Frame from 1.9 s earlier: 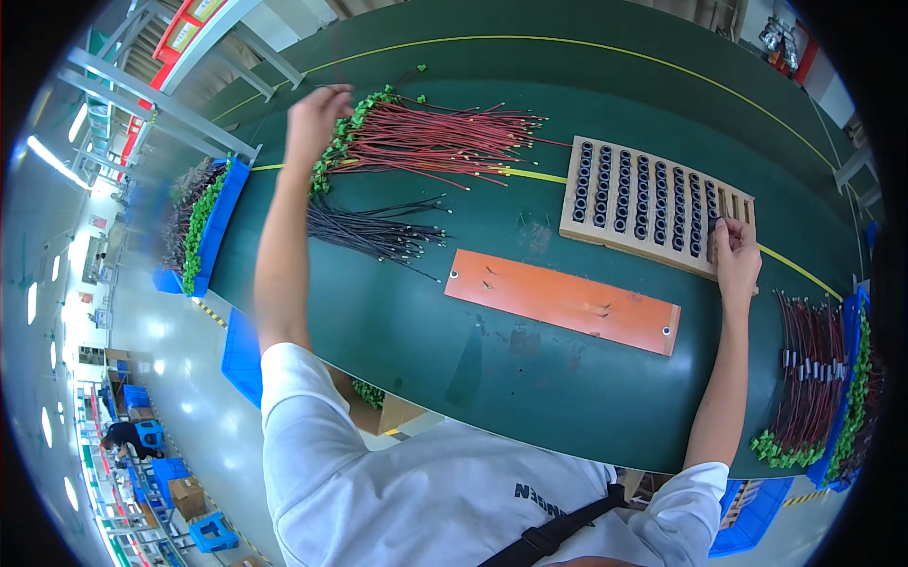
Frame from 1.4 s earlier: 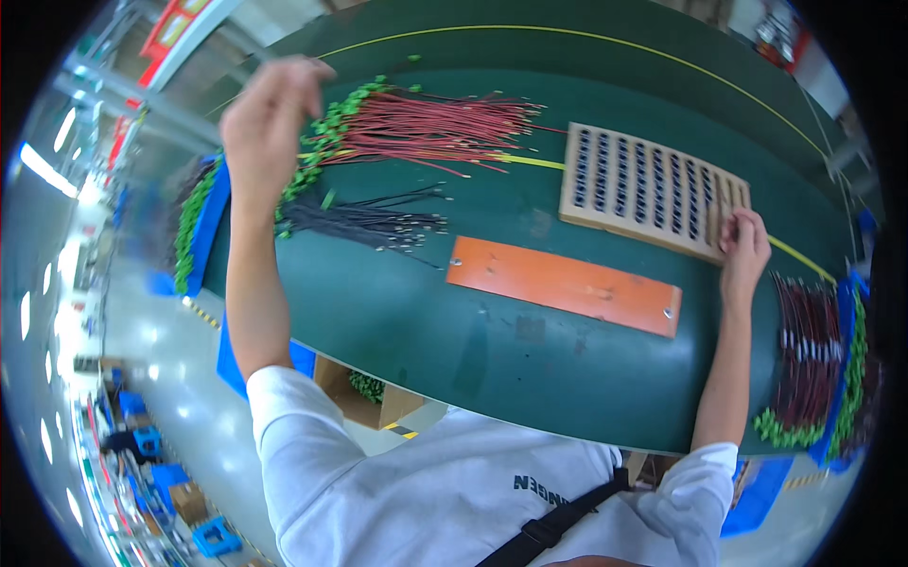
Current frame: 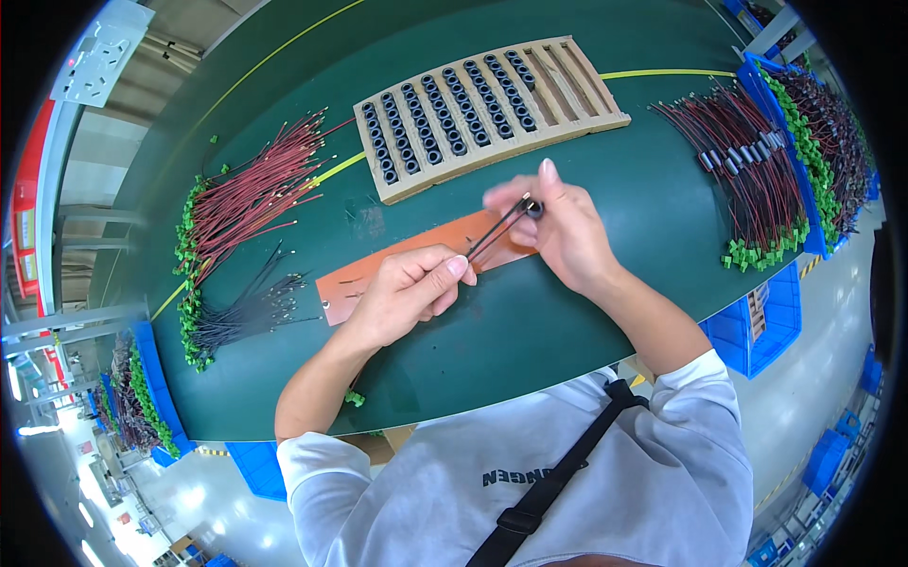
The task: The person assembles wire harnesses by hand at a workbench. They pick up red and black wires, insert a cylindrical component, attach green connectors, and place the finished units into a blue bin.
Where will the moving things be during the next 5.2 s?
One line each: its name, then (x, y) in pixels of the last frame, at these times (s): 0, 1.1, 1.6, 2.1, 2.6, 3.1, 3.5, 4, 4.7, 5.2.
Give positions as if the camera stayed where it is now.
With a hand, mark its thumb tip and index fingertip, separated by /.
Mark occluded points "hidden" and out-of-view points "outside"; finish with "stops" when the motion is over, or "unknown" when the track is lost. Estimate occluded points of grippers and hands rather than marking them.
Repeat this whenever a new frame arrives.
red and black wire pair with green connectors: (471, 257) (465, 244) (466, 246) (470, 249) (476, 240) (443, 258) (450, 228) (450, 238) stops
dark cylindrical ferrite core: (533, 207) hidden (520, 178) (507, 202) (524, 185) (455, 249) (414, 247) (411, 254) stops
left hand: (457, 258)/(469, 281) (449, 252)/(470, 268) (453, 254)/(471, 271) (458, 256)/(476, 272) (462, 256)/(480, 264) (418, 287)/(431, 279) (357, 308)/(352, 274) (339, 291)/(327, 263) (341, 287)/(289, 245) (371, 335)/(344, 304)
right hand: (530, 179)/(494, 184) (511, 193)/(497, 194) (537, 168)/(521, 162) (509, 202)/(487, 174) (543, 165)/(507, 169) (464, 237)/(435, 237) (422, 231)/(400, 234) (417, 244)/(399, 236) (418, 245)/(405, 241) (420, 249)/(407, 245)

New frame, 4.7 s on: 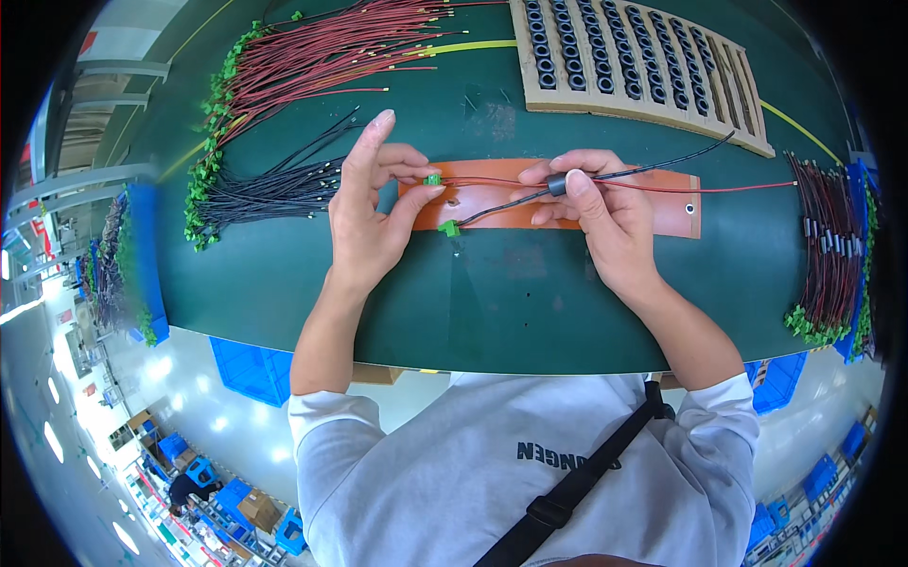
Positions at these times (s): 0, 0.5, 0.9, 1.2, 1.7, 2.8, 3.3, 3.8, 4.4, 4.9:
red and black wire pair with green connectors: (599, 179) (600, 181) (600, 179) (599, 178) (558, 159) (489, 152) (499, 107) (498, 119) (506, 153) (500, 214)
dark cylindrical ferrite core: (558, 184) (555, 187) (558, 183) (556, 185) (534, 188) hidden (534, 201) stops
left hand: (430, 186)/(388, 112) (454, 258)/(435, 210) (440, 215)/(436, 193) (440, 206)/(440, 190) (461, 223)/(488, 201) (351, 125)/(365, 88) (465, 205)/(461, 197) (482, 211)/(480, 204) (509, 232)/(501, 228) (528, 220)/(523, 199)
right hand: (574, 175)/(549, 162) (571, 180)/(550, 168) (576, 179)/(555, 159) (569, 179)/(548, 164) (518, 191)/(515, 185) (527, 188)/(526, 196) (531, 165)/(531, 196) (531, 165)/(531, 193) (527, 180)/(521, 188) (548, 199)/(542, 188)

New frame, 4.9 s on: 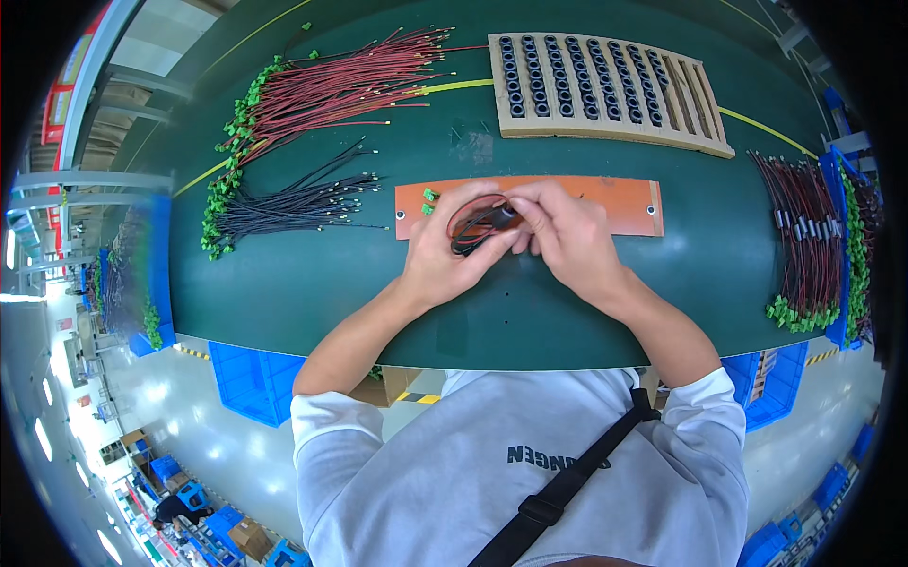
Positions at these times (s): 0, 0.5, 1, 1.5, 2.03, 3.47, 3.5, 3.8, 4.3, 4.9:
red and black wire pair with green connectors: (480, 221) (547, 208) (541, 203) (538, 208) (531, 208) (539, 204) (541, 204) (556, 205) (557, 206) (601, 204)
dark cylindrical ferrite core: (505, 214) (527, 213) (524, 204) (520, 208) (521, 210) (541, 206) (543, 206) (561, 205) (563, 206) hidden
left hand: (505, 227)/(499, 208) (537, 180)/(550, 186) (564, 207)/(568, 209) (556, 212)/(563, 216) (557, 213)/(562, 218) (538, 213)/(535, 177) (539, 212)/(537, 176) (556, 213)/(556, 177) (558, 213)/(558, 175) (591, 203)/(598, 176)
right hand: (519, 205)/(515, 198) (624, 185)/(612, 184) (593, 199)/(589, 189) (589, 192)/(580, 199) (587, 198)/(579, 203) (600, 200)/(611, 206) (602, 200)/(613, 207) (615, 204)/(626, 211) (617, 202)/(628, 208) (631, 195)/(638, 205)

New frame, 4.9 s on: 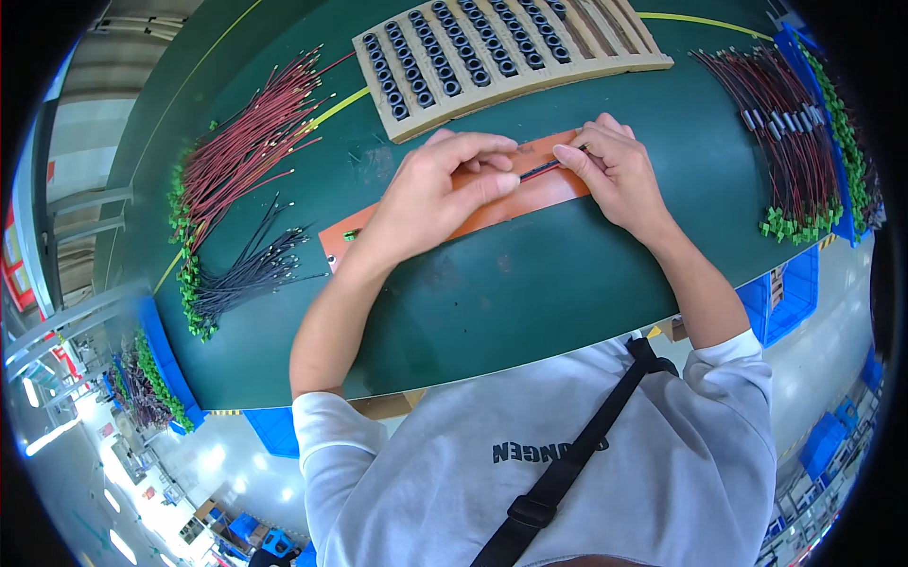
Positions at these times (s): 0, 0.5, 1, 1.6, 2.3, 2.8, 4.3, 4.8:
red and black wire pair with green connectors: (525, 176) (539, 172) (471, 194) (479, 189) (484, 199) (479, 202) (469, 195) (470, 183)
dark cylindrical ferrite core: hidden hidden (483, 190) (474, 189) (478, 202) (473, 205) (468, 197) (466, 184)
left hand: (509, 182)/(510, 148) (531, 174)/(528, 184) (376, 227)/(365, 214) (489, 209)/(488, 177) (480, 217)/(489, 194) (481, 214)/(486, 192) (483, 218)/(485, 175) (461, 187)/(481, 169)
right hand: (558, 153)/(573, 159) (550, 159)/(558, 165) (560, 146)/(570, 152) (560, 150)/(565, 149) (560, 146)/(559, 155) (549, 145)/(550, 147) (547, 126)/(525, 131) (557, 130)/(523, 140)

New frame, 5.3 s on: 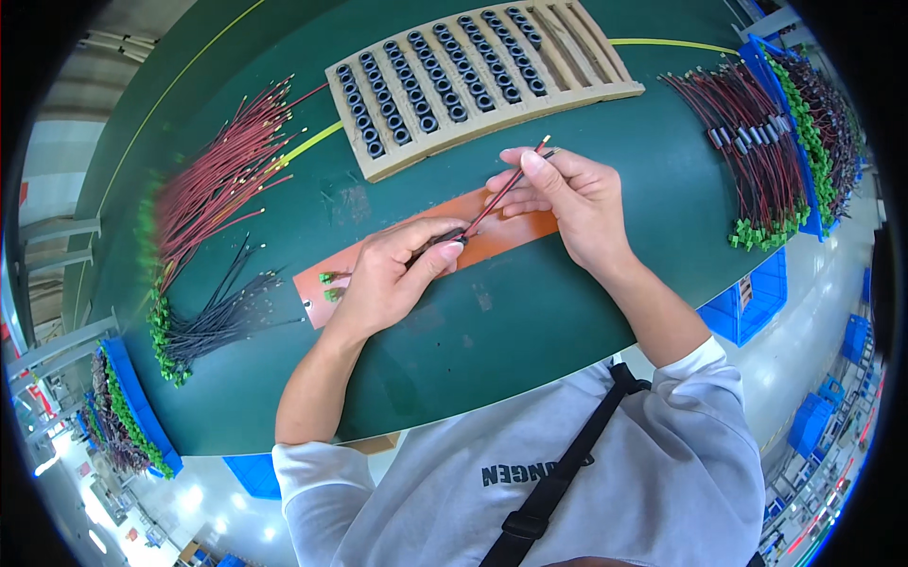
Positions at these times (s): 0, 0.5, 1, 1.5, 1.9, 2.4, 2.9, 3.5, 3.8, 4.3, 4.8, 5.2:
red and black wire pair with green connectors: (458, 235) (455, 232) (456, 229) (441, 217) (521, 178) (823, 147) (794, 127) hidden hidden hidden hidden hidden
dark cylindrical ferrite core: (451, 237) (449, 234) (453, 232) (439, 217) (521, 178) (827, 153) (805, 134) hidden hidden hidden hidden hidden
left hand: (459, 249)/(465, 225) (460, 245)/(461, 215) (458, 243)/(460, 222) (440, 238)/(435, 176) (395, 285)/(383, 267) (482, 298)/(500, 283) (482, 292)/(500, 280) (483, 297)/(504, 280) (440, 336)/(457, 315) (194, 185)/(201, 166) (185, 166)/(185, 159) (141, 303)/(139, 296)
right hand: (530, 154)/(503, 160) (543, 147)/(513, 155) (558, 149)/(529, 164) (514, 186)/(492, 164) (574, 133)/(520, 156) (826, 122)/(812, 132) (796, 131)/(800, 109) (650, 64)/(643, 49) (548, 34)/(547, 21) (554, 20)/(561, 17) stops

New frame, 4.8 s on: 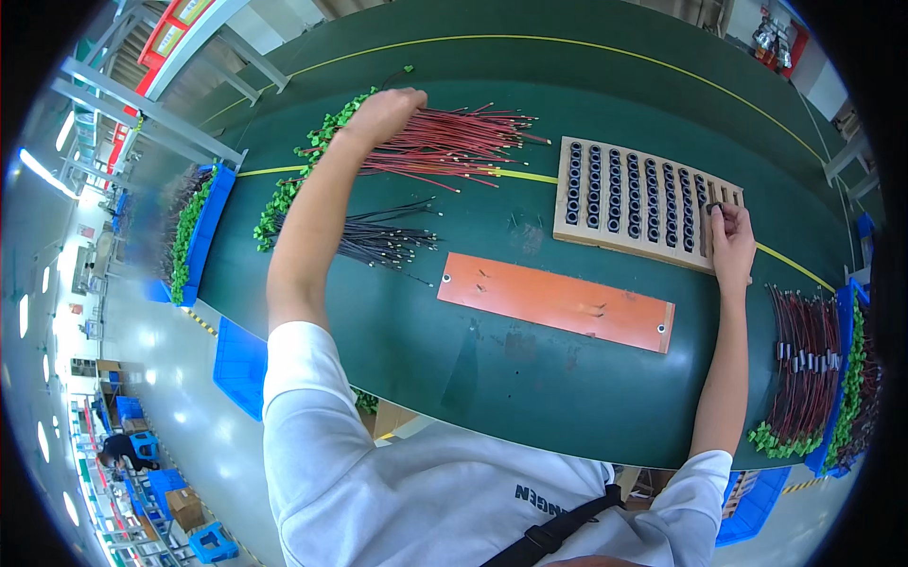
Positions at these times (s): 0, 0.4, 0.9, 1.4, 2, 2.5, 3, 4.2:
red and black wire pair with green connectors: hidden hidden (331, 178) (278, 151) (272, 109) (578, 307) (565, 331) (593, 316)
dark cylindrical ferrite core: (714, 208) (714, 209) (715, 206) hidden hidden hidden hidden (667, 295)
left hand: (416, 109)/(419, 105) (303, 165)/(306, 159) (322, 207)/(328, 203) (263, 159)/(266, 149) (272, 140)/(274, 132) (543, 316)/(546, 320) (561, 345)/(560, 343) (585, 318)/(582, 337)
right hand: (718, 209)/(723, 208) (719, 208)/(723, 206) (720, 207)/(723, 205) (750, 214)/(749, 203) (726, 222)/(719, 211) (609, 296)/(580, 296) (610, 315)/(587, 329) (661, 301)/(665, 277)

